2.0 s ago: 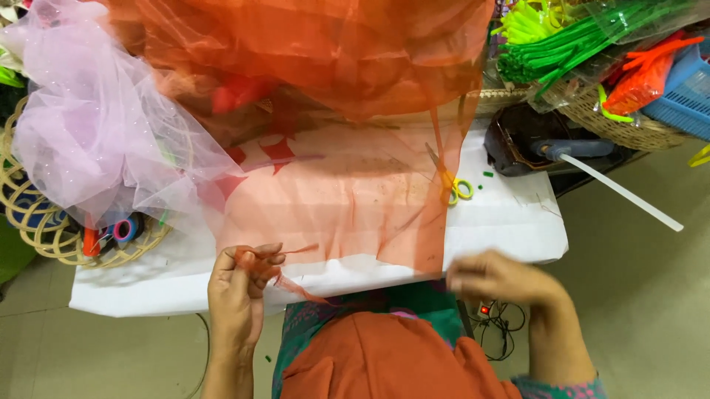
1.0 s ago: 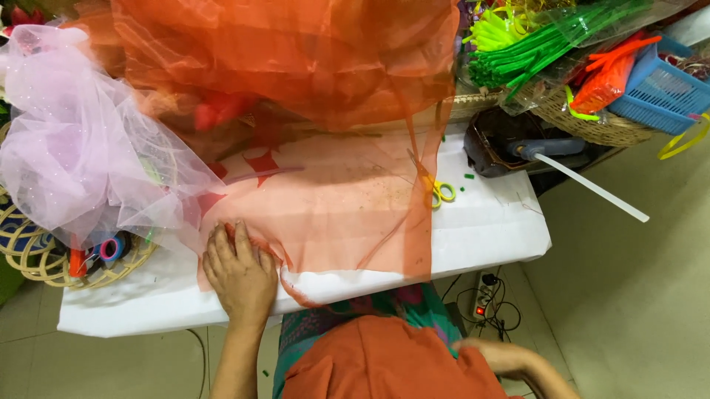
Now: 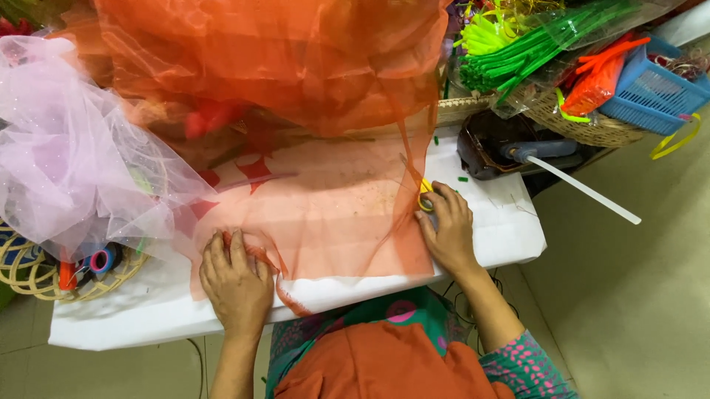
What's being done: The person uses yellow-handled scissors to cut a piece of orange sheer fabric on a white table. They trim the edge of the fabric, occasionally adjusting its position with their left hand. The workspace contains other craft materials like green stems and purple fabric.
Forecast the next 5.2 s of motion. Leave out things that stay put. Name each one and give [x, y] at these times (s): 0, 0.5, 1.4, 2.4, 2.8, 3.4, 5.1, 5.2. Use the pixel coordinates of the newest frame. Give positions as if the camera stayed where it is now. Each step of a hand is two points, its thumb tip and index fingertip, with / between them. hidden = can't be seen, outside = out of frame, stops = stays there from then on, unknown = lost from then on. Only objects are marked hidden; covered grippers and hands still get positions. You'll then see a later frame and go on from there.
thin orange fabric strip: [273, 269] [274, 270] [269, 270] [265, 276] [264, 282] [217, 280] outside [35, 325]
left hand: [254, 259]/[237, 232] [256, 257]/[237, 232] [255, 260]/[236, 232] [255, 259]/[235, 233] [252, 259]/[234, 234] [202, 246]/[212, 225] outside [6, 325]/[13, 292]
right hand: [419, 212]/[424, 196] [434, 205]/[435, 189] [406, 313]/[416, 315] [398, 343]/[420, 349] [413, 282]/[409, 284] [423, 218]/[425, 202] [415, 220]/[418, 207] [415, 221]/[417, 208]

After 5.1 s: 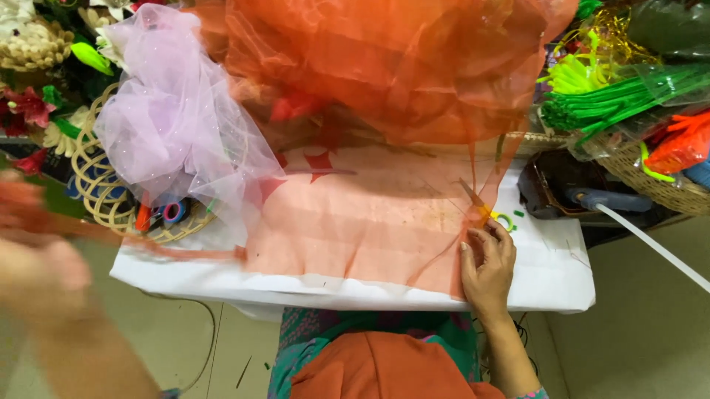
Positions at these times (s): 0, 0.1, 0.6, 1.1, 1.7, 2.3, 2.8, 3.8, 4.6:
orange sheer fabric: [372, 146] [372, 149] [369, 147] [369, 147] [370, 149] [367, 152] [371, 152] [368, 144] [361, 136]
thin orange fabric strip: [94, 232] [136, 255] [181, 268] [196, 273] [220, 283] stops
yellow-handled scissors: [486, 211] [486, 211] [486, 211] [492, 217] [505, 220] stops
left hand: outside/[33, 208] [102, 250]/[113, 223] [228, 249]/[219, 228] [223, 270]/[218, 238] [255, 249]/[251, 228] [246, 248]/[229, 247] [236, 248]/[231, 244] [308, 249]/[295, 211] [293, 241]/[277, 208]
right hand: [465, 245]/[471, 233] [465, 247]/[470, 234] [465, 247]/[471, 234] [507, 241]/[506, 223] [454, 260]/[488, 230] [482, 269]/[496, 238] [525, 251]/[520, 242] [507, 242]/[504, 234] [509, 237]/[507, 230]

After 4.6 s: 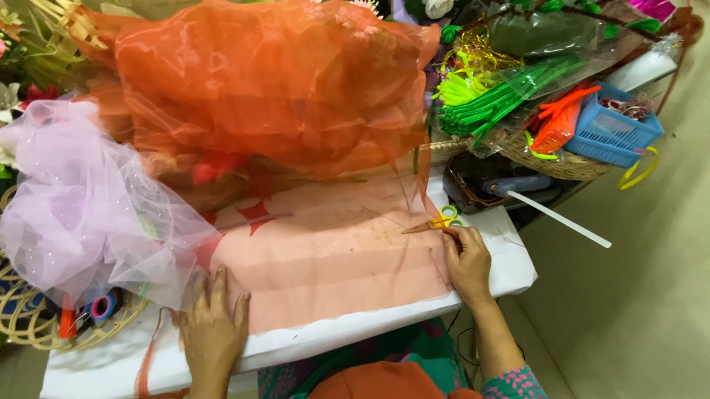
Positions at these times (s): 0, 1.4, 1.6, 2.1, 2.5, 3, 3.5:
left hand: [246, 297]/[222, 268] [258, 301]/[228, 275] [256, 302]/[225, 277] [304, 294]/[279, 264] [311, 290]/[285, 256] [252, 308]/[232, 290] [146, 371]/[136, 370]
right hand: [448, 237]/[445, 231] [420, 264]/[429, 240] [418, 264]/[427, 239] [416, 235]/[415, 220] [400, 224]/[412, 202] [452, 236]/[455, 221] [466, 243]/[467, 234]

